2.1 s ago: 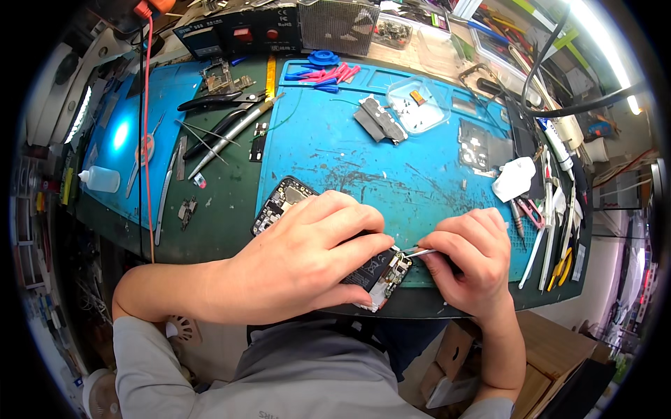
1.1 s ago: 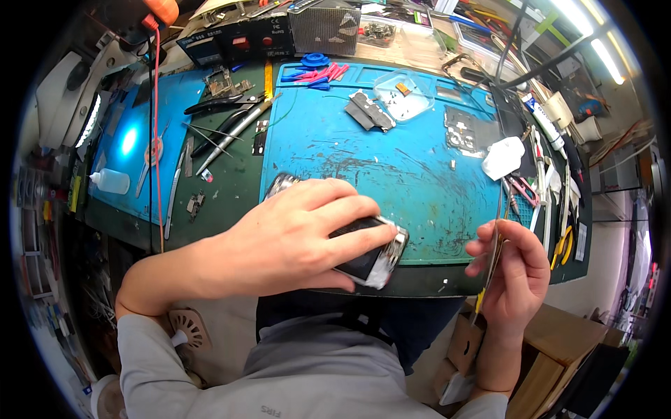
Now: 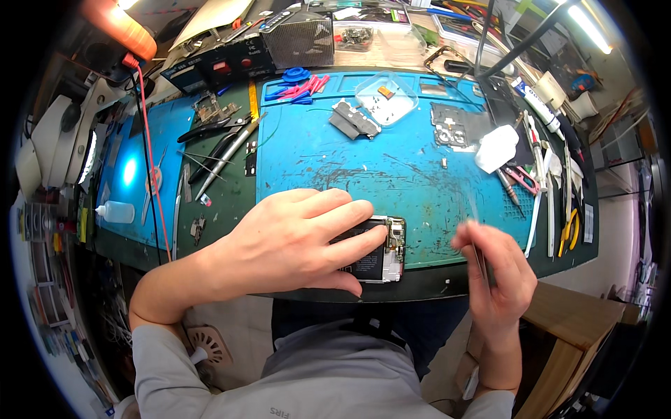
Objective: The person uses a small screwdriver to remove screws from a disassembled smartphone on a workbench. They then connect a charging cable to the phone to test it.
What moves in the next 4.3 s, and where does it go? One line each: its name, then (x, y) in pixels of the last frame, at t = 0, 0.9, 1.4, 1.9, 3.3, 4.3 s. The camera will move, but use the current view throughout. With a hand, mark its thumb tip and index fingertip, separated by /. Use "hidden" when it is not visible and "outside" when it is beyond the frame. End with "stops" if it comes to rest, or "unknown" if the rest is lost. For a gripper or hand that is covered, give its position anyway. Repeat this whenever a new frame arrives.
metal tweezers with yellow band: (480, 257) (428, 251) (420, 249) (424, 248) (413, 297) (405, 296)
left hand: (351, 291)/(380, 231) (355, 287)/(381, 234) (355, 287)/(381, 234) (353, 285)/(381, 235) (354, 285)/(374, 236) (354, 226)/(368, 215)
right hand: (467, 249)/(464, 230) (434, 257)/(438, 244) (429, 257)/(433, 243) (422, 252)/(428, 246) (405, 292)/(400, 279) (403, 290)/(397, 277)

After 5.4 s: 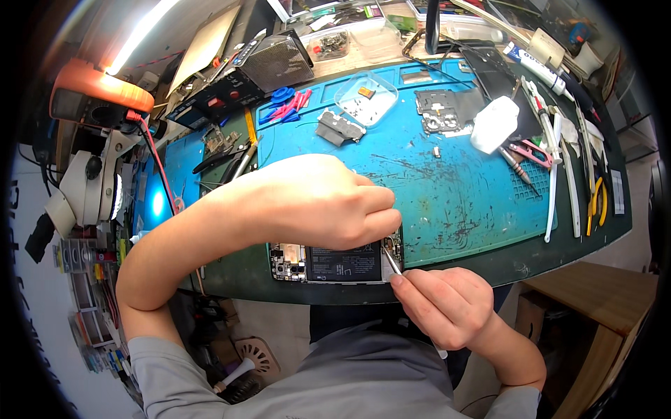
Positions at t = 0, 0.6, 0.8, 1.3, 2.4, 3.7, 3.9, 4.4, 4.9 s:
metal tweezers with yellow band: (410, 296) (410, 297) (410, 298) (409, 297) (404, 299) (405, 297) (405, 297) (404, 297) (424, 302)
left hand: (354, 222)/(373, 211) (362, 227)/(362, 219) (359, 227)/(364, 218) (356, 227)/(374, 215) (348, 224)/(366, 214) (347, 223)/(367, 212) (343, 223)/(365, 212) (342, 224)/(365, 215) (362, 276)/(372, 237)

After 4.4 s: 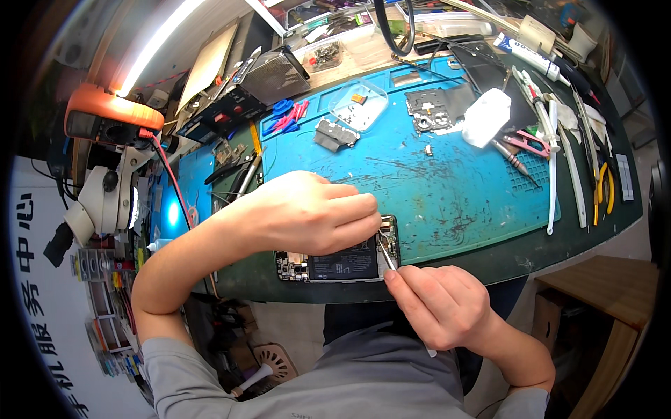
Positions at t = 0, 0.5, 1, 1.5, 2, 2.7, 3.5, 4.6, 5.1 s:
opened smartphone with exposed battery: (337, 251) (335, 254) (340, 224) stops
metal tweezers with yellow band: (404, 294) (423, 300) (468, 256) (444, 273) (439, 265) (444, 261) (449, 259) stops
left hand: (343, 226)/(364, 216) (363, 275)/(368, 236) (344, 268)/(366, 213) (407, 300)/(393, 239) (398, 292)/(382, 237) (405, 291)/(385, 237) (383, 279)/(385, 239) (375, 275)/(381, 242) (380, 274)/(386, 234)
right hand: (405, 285)/(398, 271) (412, 294)/(407, 281) (448, 247)/(447, 228) (412, 272)/(400, 239) (410, 267)/(404, 234) (413, 270)/(412, 251) (420, 262)/(413, 242) (418, 262)/(412, 246) (423, 259)/(416, 238)

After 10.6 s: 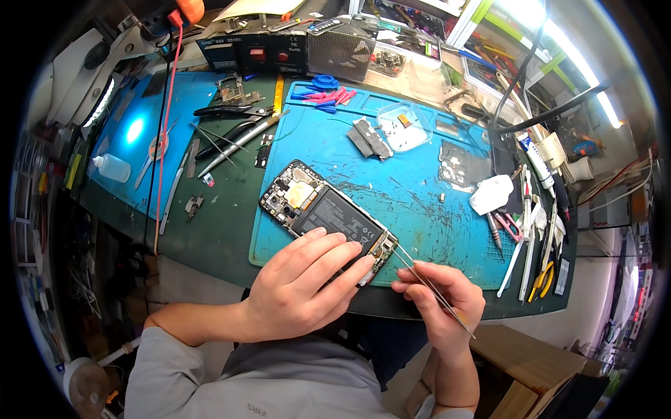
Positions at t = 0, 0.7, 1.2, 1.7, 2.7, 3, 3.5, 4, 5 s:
metal tweezers with yellow band: (432, 289) (434, 280) (434, 281) (432, 288) (427, 294) (426, 296) (414, 297) (405, 292) (421, 296)
left hand: (344, 285)/(372, 259) (350, 285)/(375, 253) (346, 283)/(378, 250) (372, 301)/(373, 252) (371, 301)/(370, 258) (365, 298)/(369, 257) (344, 287)/(354, 252) (342, 285)/(348, 249) (348, 287)/(369, 257)
right hand: (404, 288)/(411, 262) (405, 272)/(404, 254) (407, 274)/(410, 256) (404, 280)/(407, 262) (394, 285)/(398, 269) (393, 287)/(396, 272) (386, 282)/(388, 265) (381, 282)/(385, 264) (390, 288)/(395, 272)

